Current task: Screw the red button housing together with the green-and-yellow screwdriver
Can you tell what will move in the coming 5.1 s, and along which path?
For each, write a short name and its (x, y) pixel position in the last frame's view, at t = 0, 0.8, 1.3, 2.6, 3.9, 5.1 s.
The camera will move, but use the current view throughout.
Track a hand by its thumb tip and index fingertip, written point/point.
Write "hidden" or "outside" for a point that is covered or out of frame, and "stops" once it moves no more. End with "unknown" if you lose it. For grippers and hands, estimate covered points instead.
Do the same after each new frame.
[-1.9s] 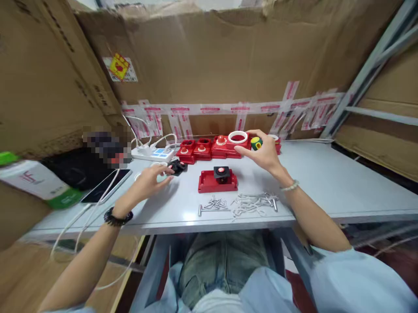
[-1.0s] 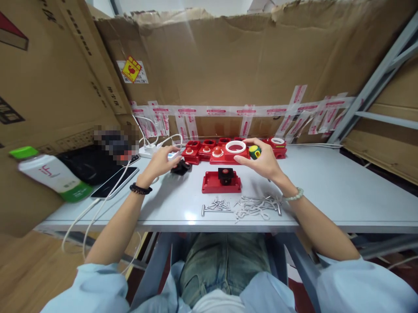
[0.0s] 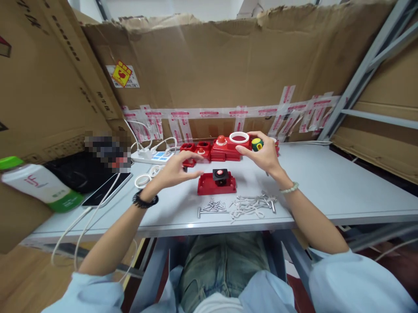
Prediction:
green-and-yellow screwdriver: (257, 144) (255, 145) (254, 146) (234, 171) (233, 173) (234, 169)
red housing cover with white ring: (231, 146) (229, 148) (229, 148) (215, 172) (216, 176) (217, 177)
left hand: (202, 172)/(202, 162) (219, 177)/(221, 167) (219, 177)/(221, 168) (219, 184)/(217, 164) (223, 187)/(223, 168) (223, 192)/(224, 171)
right hand: (235, 148)/(244, 137) (235, 149)/(243, 138) (234, 149)/(243, 138) (224, 179)/(219, 173) (225, 181)/(220, 174) (225, 181)/(223, 169)

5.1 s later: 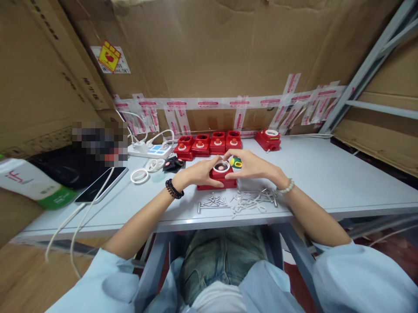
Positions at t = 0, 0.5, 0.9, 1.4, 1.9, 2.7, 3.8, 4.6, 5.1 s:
green-and-yellow screwdriver: (236, 163) (265, 143) (236, 167) (234, 169) (239, 163) (258, 141) (234, 134) (231, 135) (230, 135)
right hand: (227, 176)/(224, 163) (264, 123)/(262, 135) (229, 150)/(235, 158) (229, 153)/(234, 161) (235, 146)/(240, 154) (264, 124)/(265, 131) (223, 123)/(232, 111) (227, 130)/(222, 115) (228, 131)/(222, 115)

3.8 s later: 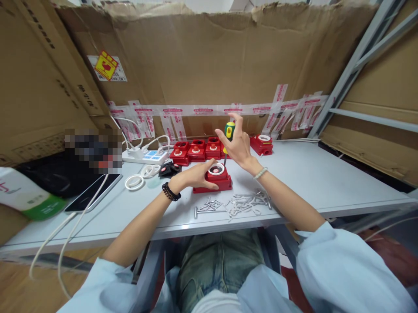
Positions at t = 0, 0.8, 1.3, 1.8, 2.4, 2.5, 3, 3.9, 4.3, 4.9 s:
right hand: (218, 130)/(226, 118) (222, 136)/(217, 122) (223, 137)/(216, 122) (220, 138)/(215, 123) (216, 138)/(219, 125) (215, 136)/(219, 126) (221, 135)/(217, 123) (224, 137)/(220, 123) (225, 139)/(220, 124) (220, 139)/(221, 126)

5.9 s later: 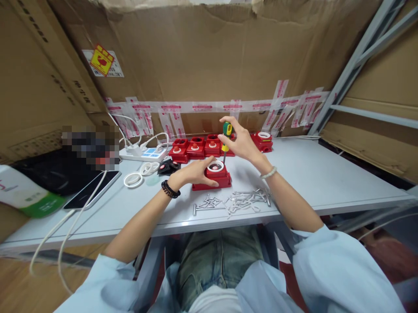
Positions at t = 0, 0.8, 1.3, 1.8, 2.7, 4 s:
green-and-yellow screwdriver: (226, 139) (231, 152) (216, 165) (226, 156) (240, 144) (230, 148)
left hand: (220, 186)/(218, 162) (218, 185)/(218, 160) (214, 183)/(217, 171) (217, 185)/(219, 158) (219, 186)/(219, 160) (219, 186)/(219, 162)
right hand: (221, 137)/(219, 124) (222, 144)/(229, 132) (207, 166)/(212, 152) (217, 154)/(224, 140) (231, 139)/(240, 128) (222, 143)/(223, 127)

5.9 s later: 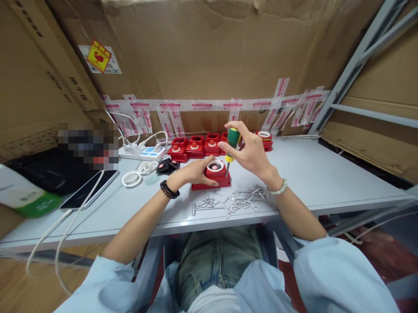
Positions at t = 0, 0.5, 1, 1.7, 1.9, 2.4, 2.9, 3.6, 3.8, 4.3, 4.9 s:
green-and-yellow screwdriver: (231, 147) (231, 148) (233, 146) (231, 147) (231, 146) (232, 147) (220, 165) (229, 157) (234, 153) (231, 138) (219, 141)
red housing cover with white ring: (212, 171) (213, 172) (213, 171) (214, 172) (213, 171) (213, 172) (210, 173) (212, 171) (212, 171) (220, 172) (222, 173)
red housing base with black switch: (211, 186) (212, 186) (212, 186) (212, 186) (212, 185) (212, 186) (211, 186) (212, 185) (212, 186) (222, 186) (224, 185)
left hand: (219, 185)/(219, 160) (219, 185)/(219, 161) (219, 185)/(218, 161) (219, 185)/(219, 161) (219, 185)/(219, 161) (219, 185)/(219, 162) (215, 183)/(217, 168) (218, 183)/(219, 160) (218, 184)/(218, 159) (213, 187)/(211, 170) (216, 187)/(212, 172)
right hand: (225, 143)/(225, 128) (225, 144)/(223, 127) (228, 145)/(225, 127) (224, 151)/(226, 132) (223, 146)/(225, 128) (224, 145)/(228, 132) (212, 158)/(215, 152) (221, 150)/(224, 144) (226, 142)/(232, 137) (227, 121)/(233, 118) (216, 128)/(220, 125)

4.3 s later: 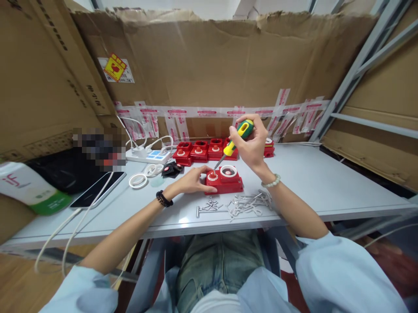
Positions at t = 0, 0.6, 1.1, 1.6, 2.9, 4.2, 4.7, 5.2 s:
green-and-yellow screwdriver: (234, 143) (223, 146) (217, 147) (217, 145) (219, 145) (212, 146) stops
right hand: (231, 128)/(237, 126) (220, 134)/(224, 131) (211, 138)/(214, 133) (212, 134)/(214, 131) (216, 133)/(218, 131) (209, 142)/(204, 127) (208, 143)/(205, 129) (208, 140)/(211, 126)

